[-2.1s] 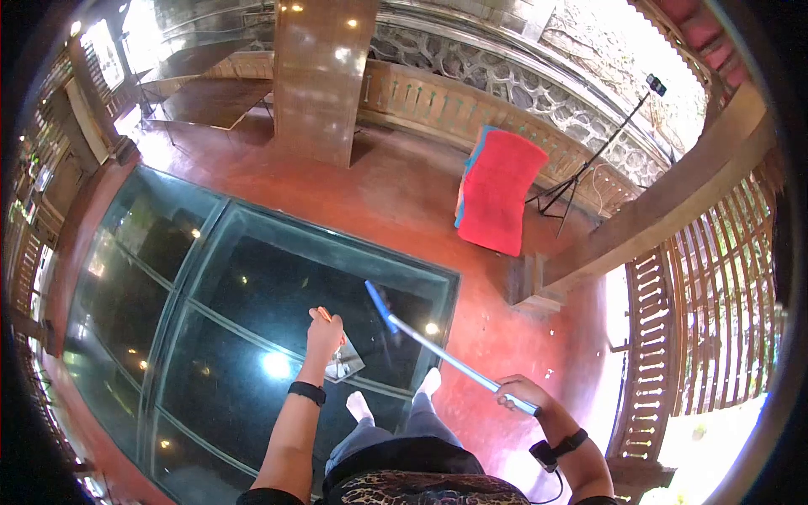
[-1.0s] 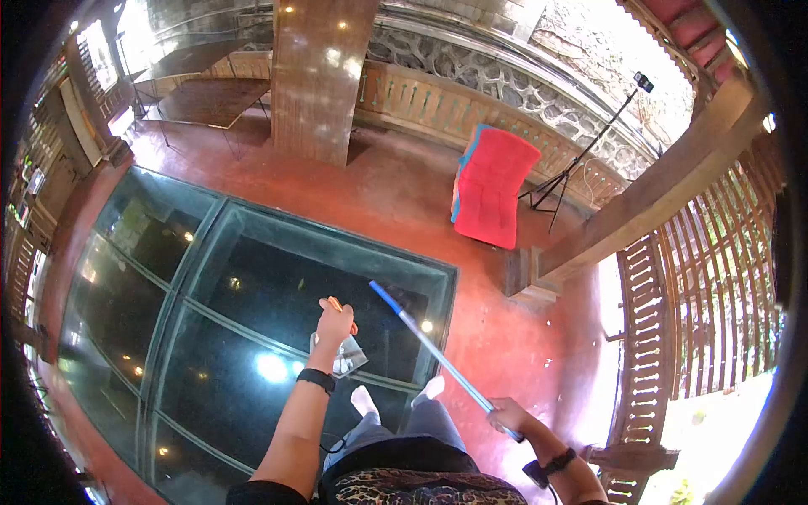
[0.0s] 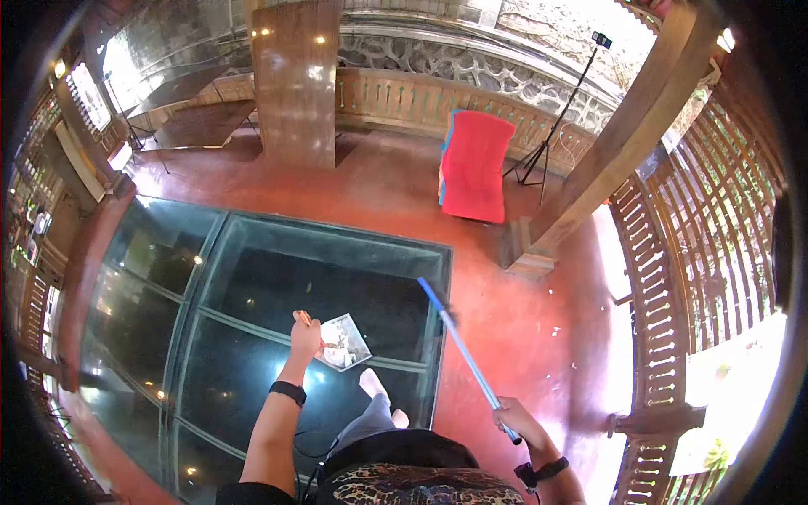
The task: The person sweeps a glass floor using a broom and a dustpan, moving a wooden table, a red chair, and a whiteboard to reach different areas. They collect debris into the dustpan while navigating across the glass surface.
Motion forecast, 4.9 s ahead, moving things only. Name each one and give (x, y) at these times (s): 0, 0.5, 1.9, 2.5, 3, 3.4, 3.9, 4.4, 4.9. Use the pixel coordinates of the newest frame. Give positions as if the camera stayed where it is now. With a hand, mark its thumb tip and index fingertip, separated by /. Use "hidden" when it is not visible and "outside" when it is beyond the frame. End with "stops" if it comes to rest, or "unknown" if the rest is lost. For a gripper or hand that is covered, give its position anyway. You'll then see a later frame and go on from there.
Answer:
blue broom with silver handle: (462, 347) (440, 393) (275, 361) (320, 349) (267, 366) (311, 327) (313, 263) (264, 326) (253, 308)
metal dustpan with orange handle: (338, 343) (332, 383) (229, 348) (231, 353) (231, 358) (210, 354) (208, 339) (214, 346) (215, 343)
left hand: (315, 321)/(303, 313) (321, 342)/(309, 337) (213, 313)/(207, 311) (216, 324)/(205, 319) (215, 325)/(208, 322) (194, 334)/(189, 334) (179, 354)/(177, 354) (194, 331)/(191, 335) (194, 322)/(189, 328)
right hand: (493, 414)/(492, 411) (461, 454)/(462, 451) (301, 413)/(306, 412) (337, 413)/(340, 412) (299, 412)/(298, 410) (334, 372)/(334, 373) (321, 302)/(326, 305) (308, 376)/(312, 374) (306, 322)/(310, 322)

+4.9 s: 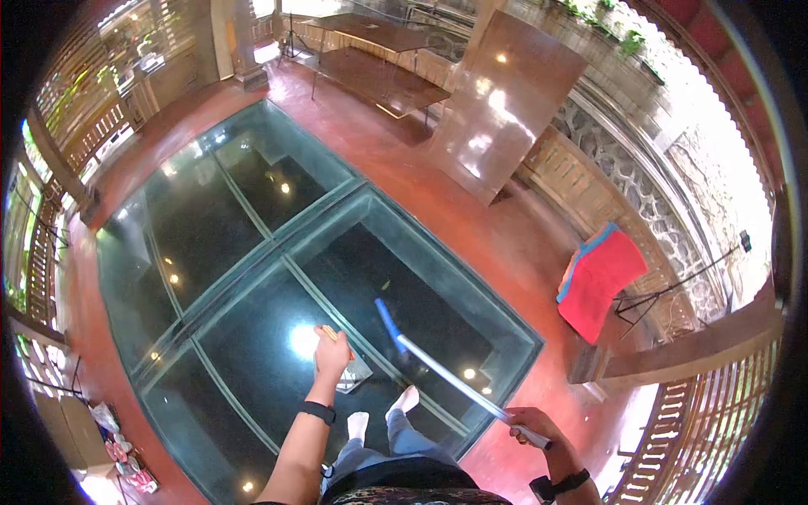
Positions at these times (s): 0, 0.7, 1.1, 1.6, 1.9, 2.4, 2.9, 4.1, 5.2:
blue broom with silver handle: (437, 366) (392, 263) (358, 316) (414, 395) (426, 386) (412, 413) (422, 423) (455, 420) (479, 498)
metal dustpan with orange handle: (355, 370) (341, 347) (343, 354) (346, 378) (339, 389) (341, 403) (338, 409) (329, 440) (331, 468)
left hand: (339, 334)/(322, 330) (327, 350)/(312, 346) (323, 344)/(307, 341) (330, 352)/(312, 346) (327, 355)/(310, 346) (338, 358)/(324, 352) (337, 359)/(325, 356) (303, 405)/(293, 400) (306, 445)/(293, 434)
right hand: (507, 419)/(502, 415) (405, 305)/(409, 306) (419, 369)/(420, 360) (471, 472)/(468, 453) (474, 470)/(476, 454) (427, 476)/(427, 466) (453, 498)/(450, 491) (449, 478)/(453, 474) outside

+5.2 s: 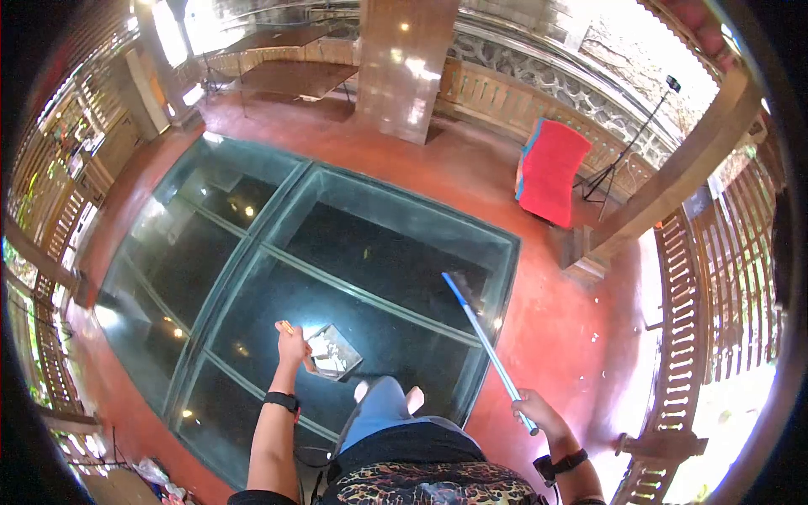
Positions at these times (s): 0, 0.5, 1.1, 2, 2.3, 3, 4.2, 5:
blue broom with silver handle: (482, 338) (481, 371) (346, 408) (319, 416) (313, 394) (298, 261) (240, 300) (233, 386)
metal dustpan with orange handle: (328, 352) (311, 361) (267, 374) (269, 377) (245, 369) (183, 323) (182, 320) (137, 352)
left hand: (296, 327)/(285, 324) (268, 335)/(260, 328) (255, 347)/(249, 339) (270, 334)/(261, 327) (224, 340)/(219, 333) (148, 348)/(146, 347) (142, 324)/(142, 323) (124, 346)/(126, 344)
right hand: (512, 406)/(510, 402) (455, 421)/(462, 423) (368, 489)/(371, 486) (340, 476)/(345, 469) (350, 481)/(355, 476) (296, 298)/(303, 300) (273, 360)/(278, 350) (246, 464)/(255, 449)

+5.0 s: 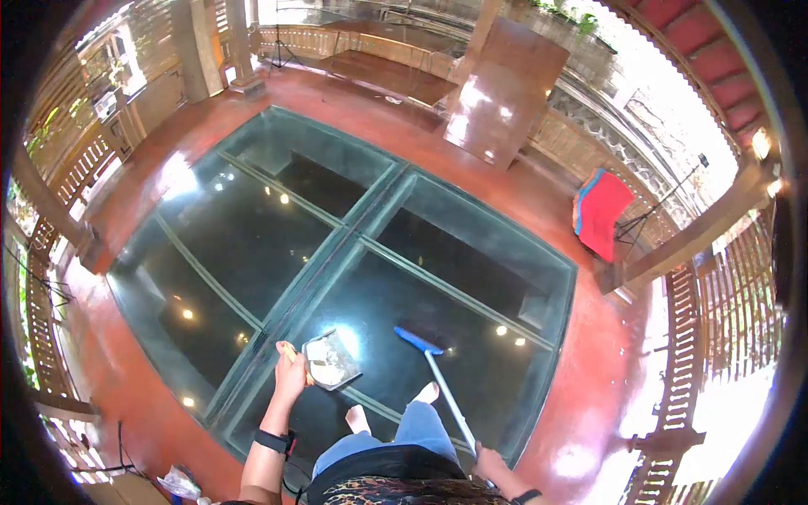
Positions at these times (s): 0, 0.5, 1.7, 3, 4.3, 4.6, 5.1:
blue broom with silver handle: (443, 385) (473, 363) (435, 379) (360, 286) (367, 325) (371, 361) (447, 448)
metal dustpan with orange handle: (328, 362) (347, 369) (352, 380) (263, 391) (276, 409) (287, 430) (328, 473)
left hand: (300, 355)/(294, 351) (330, 345)/(317, 332) (362, 336)/(345, 327) (220, 443)/(212, 440) (223, 437)/(219, 431) (249, 470)/(242, 465) (294, 487)/(284, 484)
right hand: (477, 462)/(479, 443) (487, 431)/(493, 423) (447, 444)/(452, 440) (383, 332)/(386, 326) (398, 371)/(403, 360) (427, 413)/(424, 396) (531, 485)/(525, 464)

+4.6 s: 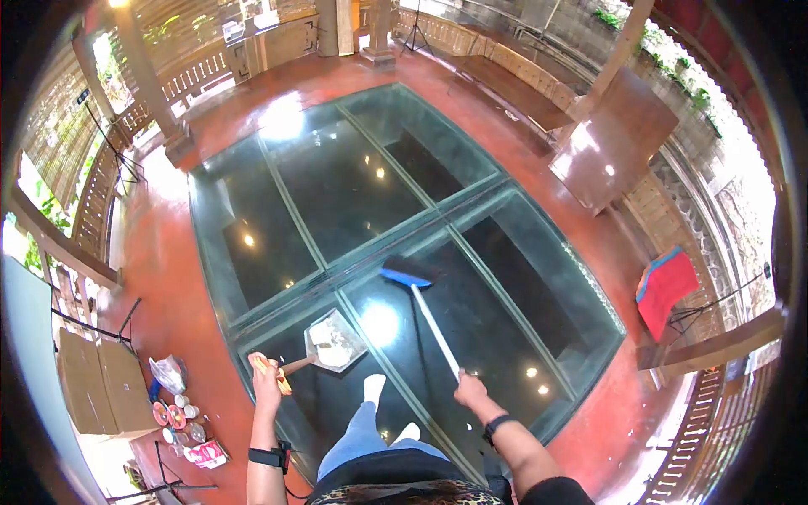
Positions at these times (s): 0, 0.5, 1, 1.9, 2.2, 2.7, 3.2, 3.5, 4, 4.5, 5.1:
blue broom with silver handle: (431, 321) (464, 429) (482, 394) (445, 400) (410, 439) (390, 375) (264, 372) (256, 418) (337, 459) (337, 403) (343, 493)
metal dustpan with orange handle: (331, 343) (347, 402) (368, 423) (357, 432) (350, 434) (268, 448) (234, 482) (246, 494) outside outside outside
left hand: (271, 366)/(266, 359) (306, 402)/(297, 395) (352, 400)/(335, 389) (359, 401)/(339, 391) (344, 402)/(327, 394) (239, 480)/(239, 477) outside outside outside outside outside
right hand: (460, 389)/(463, 373) (519, 499)/(523, 476) (486, 453)/(492, 447) (464, 462)/(468, 460) (466, 491)/(465, 487) (426, 422)/(431, 422) (307, 406)/(308, 399) (320, 434)/(317, 425) (429, 470)/(420, 457) (401, 428)/(402, 419) outside/(422, 502)

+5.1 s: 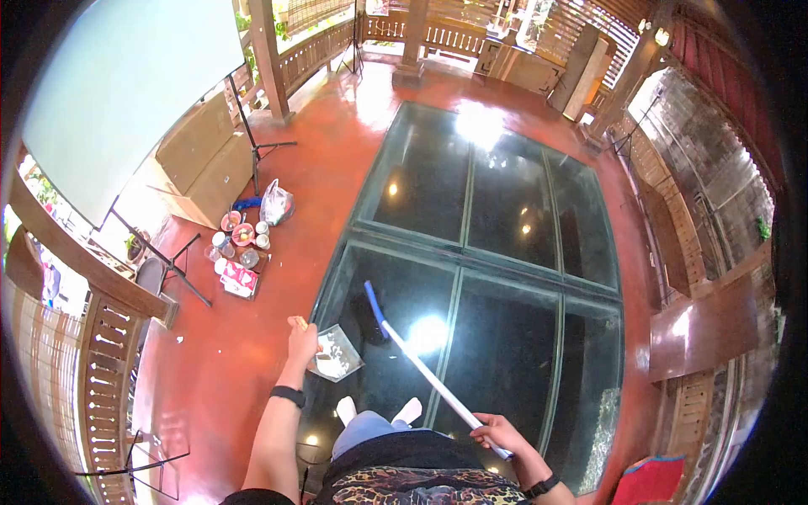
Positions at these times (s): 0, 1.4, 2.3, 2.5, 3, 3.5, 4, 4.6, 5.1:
blue broom with silver handle: (418, 364) (412, 373) (394, 337) (381, 336) (292, 379) (307, 359) (283, 360) (299, 240) (265, 263)
metal dustpan with orange handle: (333, 355) (314, 358) (250, 372) (237, 376) (244, 375) (245, 375) (234, 372) (193, 351) (185, 349)
left hand: (310, 326)/(299, 322) (313, 315)/(302, 309) (204, 367)/(206, 365) (212, 359)/(209, 356) (231, 331)/(224, 328) (226, 329)/(217, 326) (202, 365)/(201, 362) (163, 399)/(156, 398) (160, 392)/(156, 392)
right hand: (475, 432)/(469, 419) (440, 449)/(444, 449) (412, 390)/(415, 392) (392, 386)/(400, 390) (345, 425)/(347, 425) (350, 423)/(355, 421) (353, 403)/(349, 398) (315, 275)/(321, 274) (310, 292)/(313, 287)

